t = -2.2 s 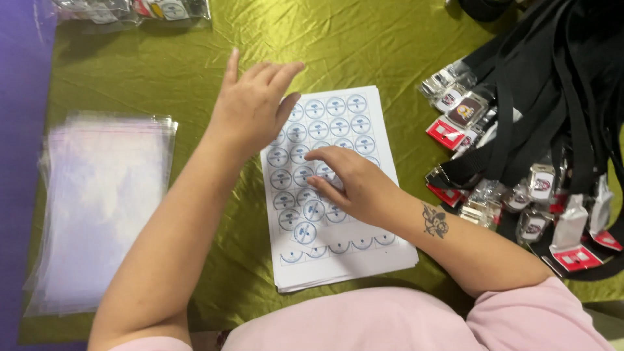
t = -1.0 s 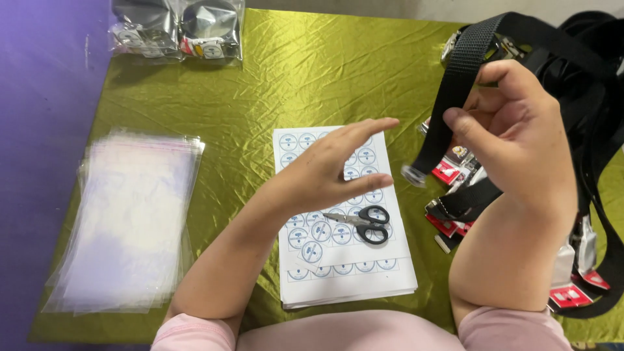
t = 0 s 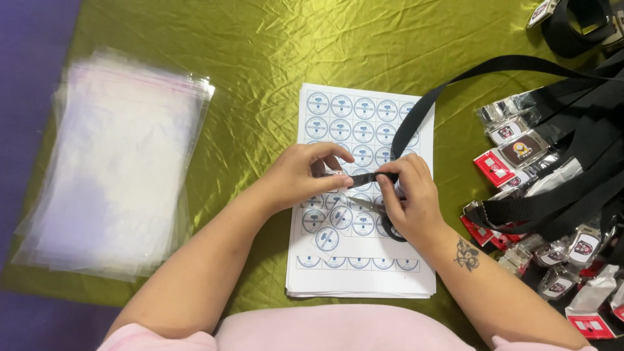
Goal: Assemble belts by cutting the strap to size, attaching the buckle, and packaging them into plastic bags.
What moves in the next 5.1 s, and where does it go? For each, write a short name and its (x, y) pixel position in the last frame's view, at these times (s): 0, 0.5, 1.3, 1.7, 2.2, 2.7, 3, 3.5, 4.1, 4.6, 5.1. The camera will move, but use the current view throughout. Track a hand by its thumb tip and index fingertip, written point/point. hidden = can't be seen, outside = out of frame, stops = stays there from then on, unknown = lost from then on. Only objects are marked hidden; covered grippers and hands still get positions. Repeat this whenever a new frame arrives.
black webbing belt with metal buckle: (429, 99) (418, 111) (409, 116) (411, 118) (410, 118) (409, 121) (409, 122) (407, 128) (395, 190) (388, 186) (426, 159)
left hand: (351, 182)/(351, 162) (345, 180)/(355, 151) (339, 170)/(351, 141) (336, 171)/(348, 141) (331, 175)/(349, 138) (334, 156)/(334, 124) (348, 165)/(352, 145) (375, 205)/(385, 183) (339, 159)/(345, 172) (333, 152)/(336, 169) (370, 194)/(371, 193)
right hand: (383, 175)/(379, 172) (410, 175)/(407, 174) (404, 173)/(400, 173) (401, 174)/(395, 176) (401, 174)/(396, 176) (396, 183)/(390, 182) (396, 188)/(389, 188) (385, 204)/(388, 200) (389, 189)/(390, 192) (396, 185)/(398, 197) (376, 199)/(382, 202)

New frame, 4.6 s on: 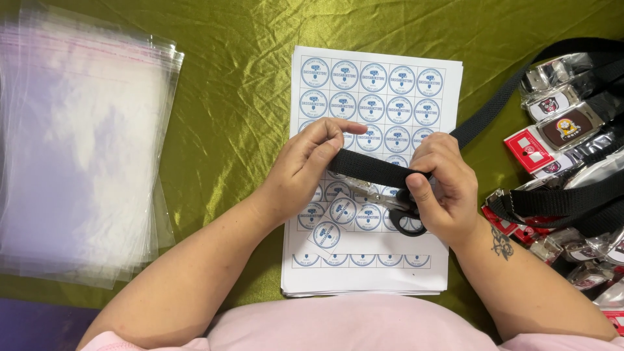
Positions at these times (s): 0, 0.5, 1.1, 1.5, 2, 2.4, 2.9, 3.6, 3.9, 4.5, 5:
black webbing belt with metal buckle: (402, 176) (452, 143) (399, 173) (399, 171) (401, 161) (420, 158) (398, 174) (390, 195) (389, 196) (405, 169) (404, 147)
black-handled scissors: (393, 205) (393, 205) (393, 205) (393, 205) (393, 205) (392, 205) (428, 193) (411, 203) (412, 203) (410, 208) (379, 212)
left hand: (335, 135)/(338, 155) (380, 188)/(380, 183) (344, 138)/(352, 159) (346, 150)/(339, 141) (352, 156)/(348, 169) (352, 153)/(351, 167) (363, 170)/(364, 182) (364, 194)/(374, 187) (365, 194)/(375, 187) (352, 163)/(346, 180) (339, 142)/(334, 158)
right hand: (411, 175)/(412, 185) (385, 189)/(392, 191) (407, 173)/(406, 182) (410, 173)/(413, 180) (400, 163)/(410, 138) (413, 227)/(416, 199) (438, 211)/(459, 190) (423, 224)/(439, 196) (424, 221)/(439, 200) (423, 222)/(437, 202) (393, 228)/(403, 218)

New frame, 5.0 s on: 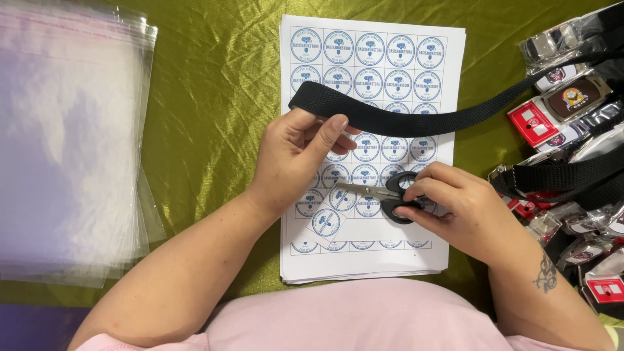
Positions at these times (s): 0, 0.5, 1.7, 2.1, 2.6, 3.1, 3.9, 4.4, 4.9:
black webbing belt with metal buckle: (414, 125) (405, 163) (397, 145) (396, 152) (394, 158) (390, 144) (383, 137) (376, 146) (368, 145)
black-handled scissors: (384, 194) (387, 187) (387, 187) (387, 187) (387, 187) (387, 187) (384, 188) (432, 164) (423, 168)
left hand: (343, 122)/(337, 140) (377, 156)/(380, 149) (299, 91)/(300, 97) (327, 107)/(303, 124) (364, 141)/(367, 154) (331, 111)/(335, 128) (354, 131)/(353, 138) (357, 146)/(362, 135) (363, 155)/(369, 144)
right hand: (398, 210)/(410, 200) (413, 173)/(421, 151) (442, 167)/(446, 167) (439, 170)/(443, 172) (427, 173)/(428, 174) (434, 166)/(433, 169) (403, 200)/(406, 178) (441, 186)/(474, 155) (436, 189)/(462, 161)

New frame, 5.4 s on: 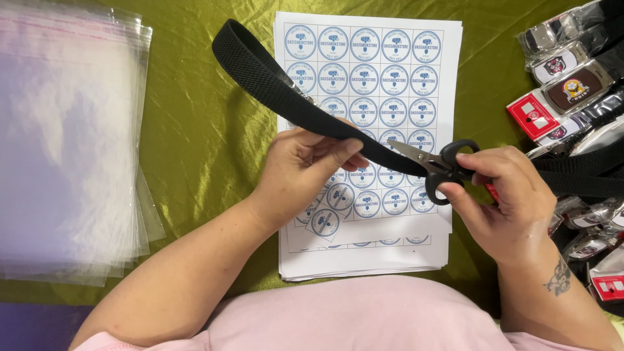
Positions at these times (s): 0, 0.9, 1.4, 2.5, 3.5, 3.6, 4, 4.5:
black webbing belt with metal buckle: (366, 146) (369, 117) (360, 128) (340, 104) (322, 98) (322, 97) (317, 97) (313, 94)
black-handled scissors: (435, 165) (384, 189) (384, 189) (384, 189) (393, 185) (411, 166) (414, 154) (414, 156)
left hand: (356, 149)/(361, 142) (322, 104)/(323, 121) (338, 117)/(344, 131) (300, 87)/(303, 107) (343, 127)/(320, 95) (340, 124)/(326, 101) (343, 132)/(333, 95) (345, 135)/(336, 103)
right hand: (443, 181)/(465, 160) (429, 165)/(466, 118) (433, 159)/(451, 150) (421, 165)/(432, 148) (410, 200)/(417, 174) (423, 187)/(441, 157) (426, 180)/(450, 141) (428, 178)/(449, 145)

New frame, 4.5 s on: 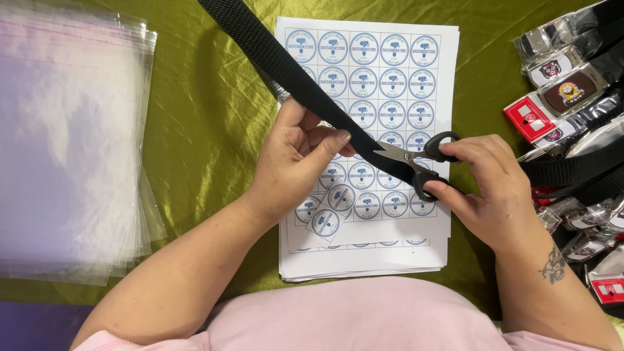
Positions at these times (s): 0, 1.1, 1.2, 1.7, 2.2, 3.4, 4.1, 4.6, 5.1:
black webbing belt with metal buckle: (314, 98) (320, 97) (321, 97) (317, 95) (317, 94) (303, 80) (300, 83) (309, 87) (316, 85)
black-handled scissors: (413, 159) (409, 164) (409, 164) (411, 165) (411, 168) (377, 196) (377, 196) (377, 196) (422, 150)
left hand: (345, 137)/(336, 106) (354, 150)/(349, 118) (355, 150)/(351, 120) (355, 150)/(352, 128) (355, 151)/(349, 129) (304, 91)/(286, 74) (322, 107)/(311, 111) (352, 144)/(349, 128) (346, 137)/(339, 131)
right hand: (427, 180)/(447, 148) (420, 190)/(439, 156) (418, 189)/(439, 158) (423, 194)/(437, 158) (425, 189)/(438, 161) (439, 167)/(444, 154) (434, 188)/(434, 173) (427, 191)/(410, 183) (438, 172)/(444, 148)

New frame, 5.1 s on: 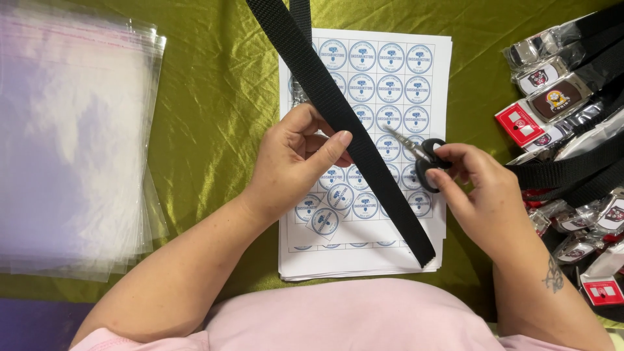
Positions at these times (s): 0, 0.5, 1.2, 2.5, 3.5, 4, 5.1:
black webbing belt with metal buckle: (320, 90) (327, 92) (325, 90) (316, 85) (266, 62) (240, 55) (239, 61)
black-handled scissors: (419, 155) (410, 181) (410, 182) (415, 141) (421, 138) (424, 151) (424, 157)
cut-out piece with two round logo stickers: (332, 210) (332, 210) (332, 210) (332, 210) (332, 210) (332, 210) (359, 213)
left hand: (347, 140)/(341, 134) (358, 153)/(357, 142) (362, 158)/(352, 153) (363, 159)/(352, 156) (283, 79)/(276, 68) (238, 62)/(227, 56) (252, 71)/(243, 65)
right hand: (435, 176)/(440, 153) (403, 216)/(426, 187) (407, 207)/(429, 194) (432, 167)/(443, 146) (458, 160)/(441, 145) (434, 174)/(445, 155) (374, 235)/(362, 222)

